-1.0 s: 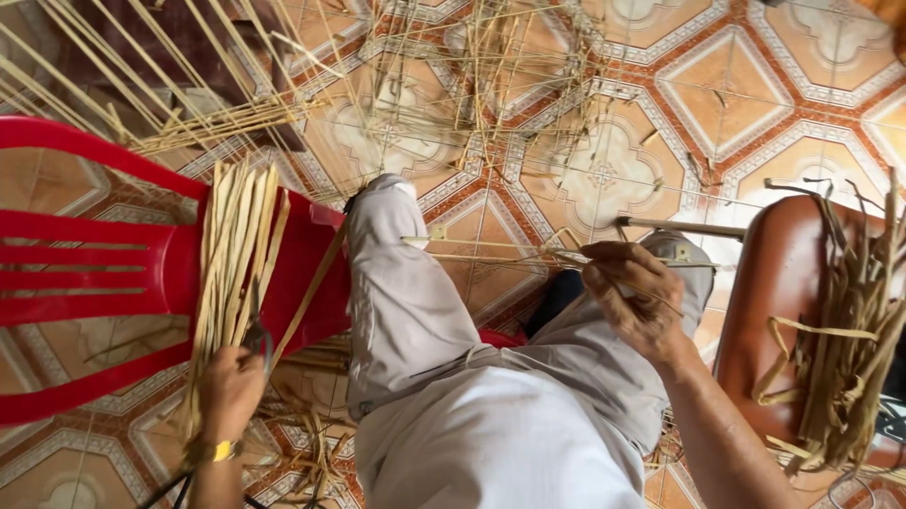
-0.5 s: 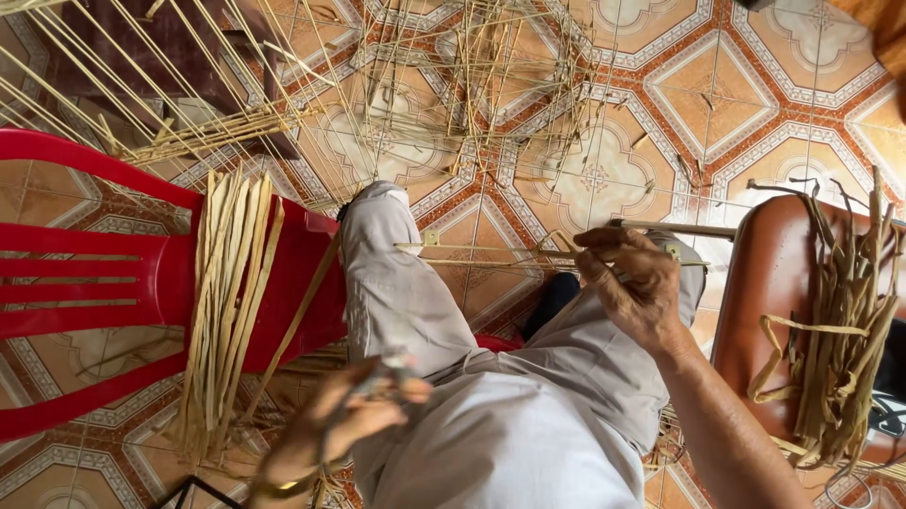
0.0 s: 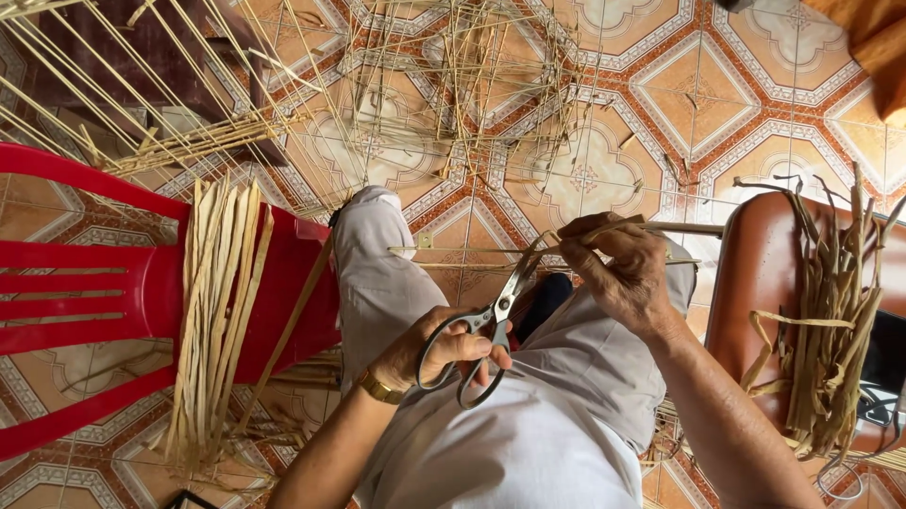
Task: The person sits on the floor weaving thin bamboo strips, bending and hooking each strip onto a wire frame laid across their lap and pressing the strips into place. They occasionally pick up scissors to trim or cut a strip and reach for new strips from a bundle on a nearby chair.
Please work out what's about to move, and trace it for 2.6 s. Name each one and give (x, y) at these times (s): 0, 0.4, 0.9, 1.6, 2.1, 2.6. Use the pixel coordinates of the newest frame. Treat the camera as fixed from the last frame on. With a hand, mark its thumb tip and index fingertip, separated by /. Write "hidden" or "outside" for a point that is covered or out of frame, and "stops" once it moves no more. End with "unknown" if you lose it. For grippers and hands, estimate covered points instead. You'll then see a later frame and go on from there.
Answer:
gray-handled scissors: (495, 314) (493, 306) (388, 308) (377, 302) (366, 283) (357, 253)
partly wrapped wire frame: (538, 259) (538, 259) (527, 257) (677, 119) (687, 112) (666, 51)
short tan strip end: (597, 232) (641, 215) hidden hidden hidden hidden
left hand: (482, 341)/(508, 335) (487, 340)/(502, 323) (393, 342)/(405, 322) (384, 332)/(396, 311) (374, 313)/(385, 293) (368, 283)/(374, 265)
right hand: (564, 246)/(566, 248) (637, 219)/(626, 224) (546, 266)/(531, 217) (820, 91)/(806, 96) (812, 105)/(795, 110) (768, 53)/(754, 61)

